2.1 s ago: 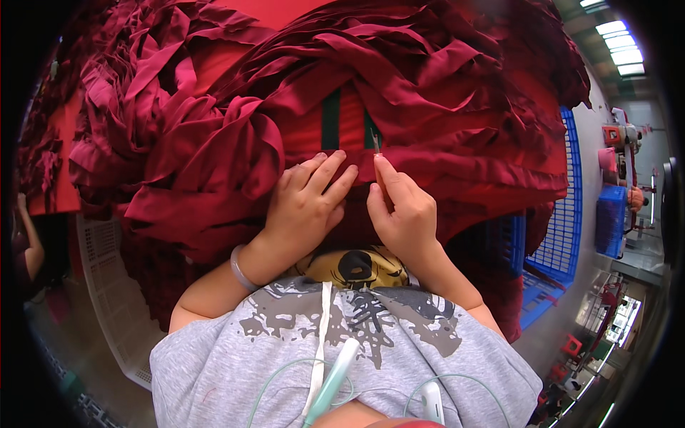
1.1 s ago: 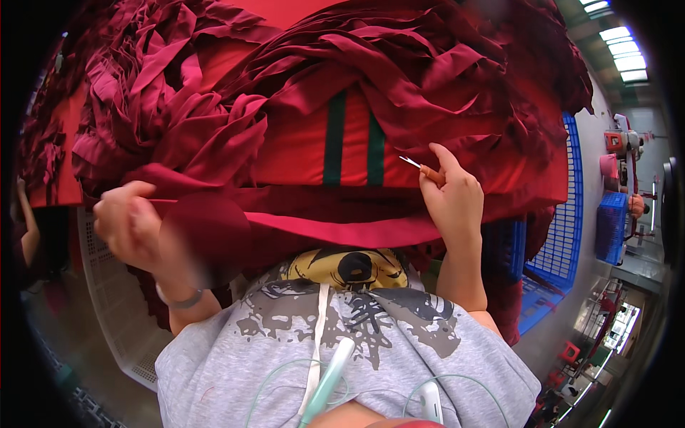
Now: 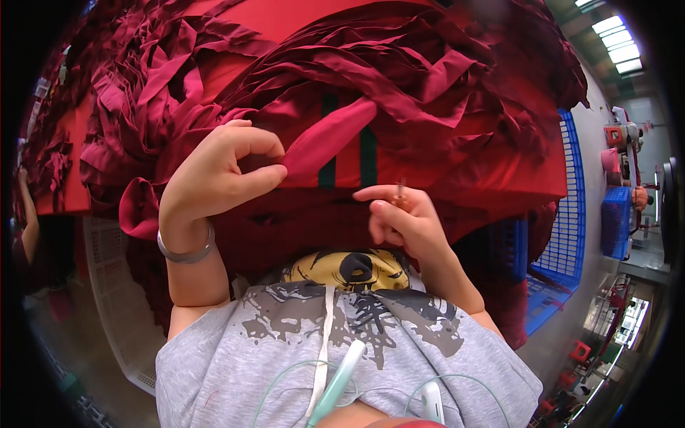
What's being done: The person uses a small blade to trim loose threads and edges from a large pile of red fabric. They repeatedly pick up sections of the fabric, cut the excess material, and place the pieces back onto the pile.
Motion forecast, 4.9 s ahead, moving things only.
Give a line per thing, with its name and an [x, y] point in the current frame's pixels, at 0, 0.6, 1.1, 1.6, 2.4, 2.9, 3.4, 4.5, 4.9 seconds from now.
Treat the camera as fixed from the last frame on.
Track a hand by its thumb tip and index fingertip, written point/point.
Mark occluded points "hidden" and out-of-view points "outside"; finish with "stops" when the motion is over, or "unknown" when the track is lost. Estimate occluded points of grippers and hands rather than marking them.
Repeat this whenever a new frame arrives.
seam ripper with wooden handle: [400, 198] [514, 155] [496, 186] [564, 196] [576, 189] [583, 202] [572, 186] [503, 144] [426, 112]
long red fabric strip: [326, 137] [389, 169] [358, 224] [404, 183] [387, 145] [394, 171] [389, 175] [406, 170] [388, 169]
left hand: [277, 167]/[274, 157] [279, 214]/[283, 202] [241, 248]/[239, 228] [289, 200]/[297, 173] [235, 142]/[244, 139] [281, 180]/[288, 161] [285, 159]/[271, 161] [317, 190]/[315, 160] [342, 196]/[350, 166]
right hand: [377, 202]/[362, 193] [555, 146]/[544, 130] [488, 176]/[484, 165] [569, 196]/[577, 181] [568, 177]/[570, 170] [575, 192]/[577, 185] [561, 183]/[560, 177] [534, 158]/[541, 150] [418, 127]/[410, 128]

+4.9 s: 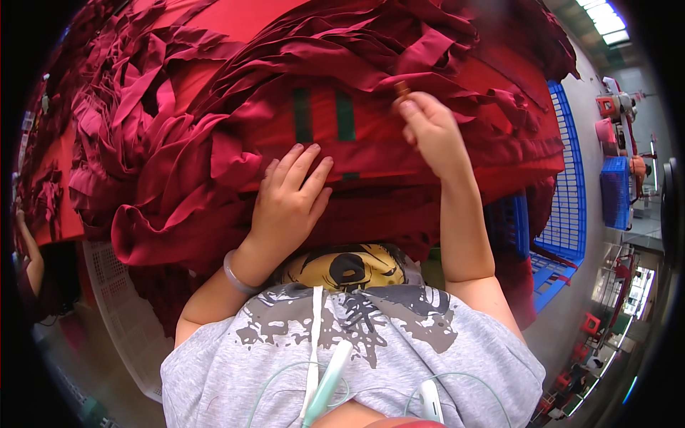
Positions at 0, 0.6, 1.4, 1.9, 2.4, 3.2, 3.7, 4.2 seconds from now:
seam ripper with wooden handle: [404, 94] [355, 168] [360, 150] [339, 166] [345, 172] [350, 176] [340, 123] [349, 140]
long red fabric strip: [369, 158] [364, 157] [348, 157] [350, 156] [355, 157] [355, 157] [338, 159] [338, 162]
right hand: [397, 111]/[389, 113] [365, 196]/[361, 168] [364, 166]/[366, 140] [349, 190]/[342, 166] [354, 188]/[350, 163] [357, 192]/[355, 166] [351, 144]/[351, 132] [351, 148]/[350, 138]

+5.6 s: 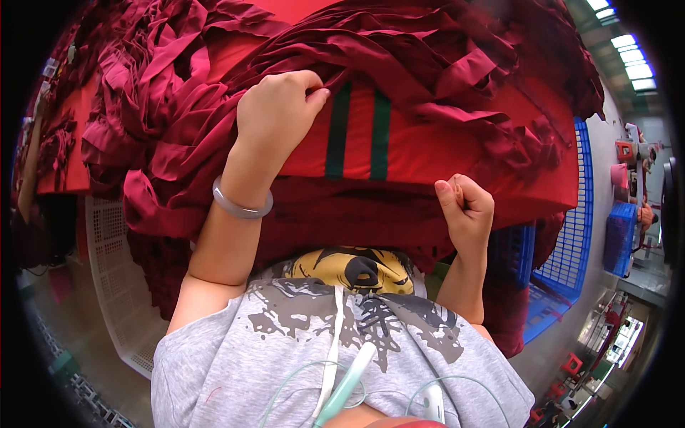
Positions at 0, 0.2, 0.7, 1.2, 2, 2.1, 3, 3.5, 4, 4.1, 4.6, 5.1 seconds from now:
seam ripper with wooden handle: [455, 188] [435, 177] [293, 253] [444, 133] hidden hidden [497, 186] [592, 231] hidden hidden hidden [527, 162]
long red fabric strip: [338, 82] [355, 113] [350, 159] [375, 183] [409, 299] [413, 285] [388, 204] [405, 193] [396, 167] [403, 170] [424, 172] [398, 168]
left hand: [329, 92]/[315, 86] [318, 128]/[316, 121] [335, 153]/[330, 158] [289, 275]/[304, 270] [275, 279]/[264, 256] [274, 280]/[264, 257] [275, 207]/[265, 196] [261, 159]/[255, 157] [271, 146]/[259, 146] [277, 144]/[268, 144] [339, 201]/[354, 170] [339, 199]/[354, 164]
right hand: [434, 183]/[455, 207] [405, 174]/[419, 199] [294, 232]/[304, 224] [441, 117]/[410, 114] [601, 319]/[619, 263] [607, 306]/[620, 248] [493, 181]/[491, 173] [585, 212]/[585, 206] [573, 179]/[574, 185] [582, 187]/[583, 191] [558, 188]/[559, 182] [519, 166]/[531, 154]

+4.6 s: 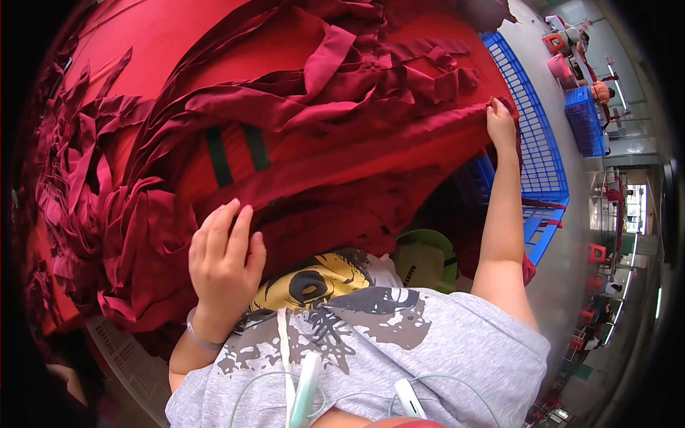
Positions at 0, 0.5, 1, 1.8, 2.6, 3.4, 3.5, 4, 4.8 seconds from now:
seam ripper with wooden handle: hidden [430, 100] [284, 191] [267, 192] [275, 180] [286, 134] [277, 156] [283, 151] [292, 144]
long red fabric strip: [332, 163] [294, 178] [288, 178] [278, 183] [270, 188] [276, 170] [273, 174] [283, 179] [281, 179]
left hand: [252, 237]/[247, 206] [259, 231]/[252, 197] [266, 225]/[263, 186] [257, 225]/[249, 189] [256, 228]/[257, 192] [273, 209]/[263, 181] [272, 208]/[263, 180] [271, 204]/[264, 178] [268, 207]/[261, 183]
right hand: [490, 105]/[489, 98] [422, 109]/[432, 89] [304, 213]/[286, 189] [285, 213]/[269, 192] [287, 199]/[273, 176] [278, 140]/[276, 135] [272, 157]/[271, 153] [289, 130]/[288, 125] [290, 143]/[288, 137]

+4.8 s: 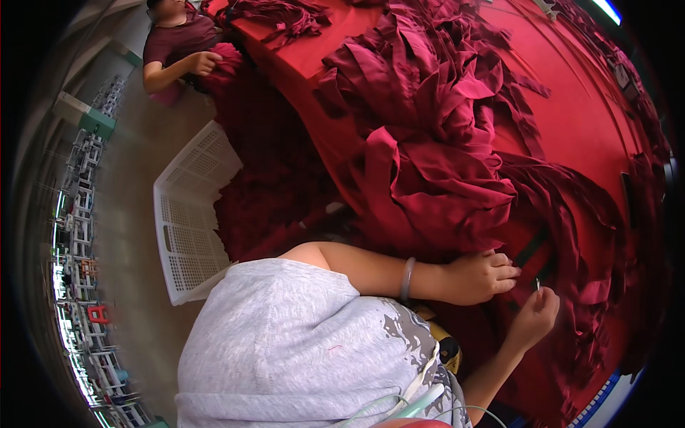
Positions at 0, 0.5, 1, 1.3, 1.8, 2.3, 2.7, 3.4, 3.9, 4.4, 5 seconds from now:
seam ripper with wooden handle: [539, 294] hidden hidden hidden [527, 393] [485, 409] [468, 391] [469, 383] [466, 383] [462, 381] [462, 368]
long red fabric strip: [518, 297] [506, 309] hidden hidden hidden hidden hidden hidden hidden hidden hidden
mint green wired earbud: hidden hidden hidden hidden hidden [252, 237] [367, 253] [376, 257] [385, 260] [386, 266] [387, 266]
left hand: [493, 292]/[512, 283] [482, 273]/[486, 270] [454, 290]/[449, 281] [470, 305]/[464, 295] [228, 422]/outside [312, 255]/[301, 276] [361, 256]/[371, 262] [371, 251]/[384, 259] [384, 254]/[387, 260] [385, 259]/[386, 263] [385, 260]/[385, 265]
right hand: [540, 292]/[544, 289] [545, 342]/[533, 338] outside [540, 419]/[532, 387] [518, 389]/[500, 367] [487, 400]/[469, 382] [465, 371]/[451, 362] [463, 362]/[454, 359] [461, 364]/[449, 358] [453, 365]/[444, 357] [445, 362]/[460, 352]

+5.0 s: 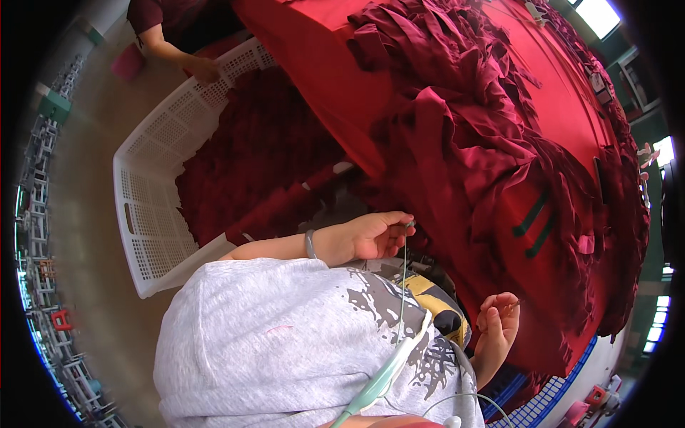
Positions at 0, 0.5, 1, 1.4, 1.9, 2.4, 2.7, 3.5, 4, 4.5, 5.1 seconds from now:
seam ripper with wooden handle: [506, 309] [503, 297] [488, 295] [483, 287] [477, 275] [473, 247] [470, 271] [484, 298] [482, 294] [479, 295] hidden
mint green wired earbud: [411, 224] [415, 226] [418, 229] [423, 225] [416, 224] [406, 225] [416, 237] [473, 262] [479, 252] stops
left hand: [409, 217]/[408, 223] [416, 220]/[414, 226] [417, 222]/[415, 228] [422, 225]/[424, 228] [417, 222]/[419, 227] [408, 233]/[413, 230] [418, 245]/[423, 238] [470, 261]/[479, 261] [475, 252]/[478, 250] [478, 259]/[481, 256] [479, 256]/[480, 253]
right hand: [491, 307]/[499, 296] [485, 310]/[493, 293] [480, 305]/[484, 287] [478, 297]/[478, 282] [471, 290]/[470, 273] [467, 263]/[465, 244] [462, 285]/[462, 265] [476, 308]/[478, 292] [475, 305]/[476, 288] [473, 304]/[474, 288] unknown

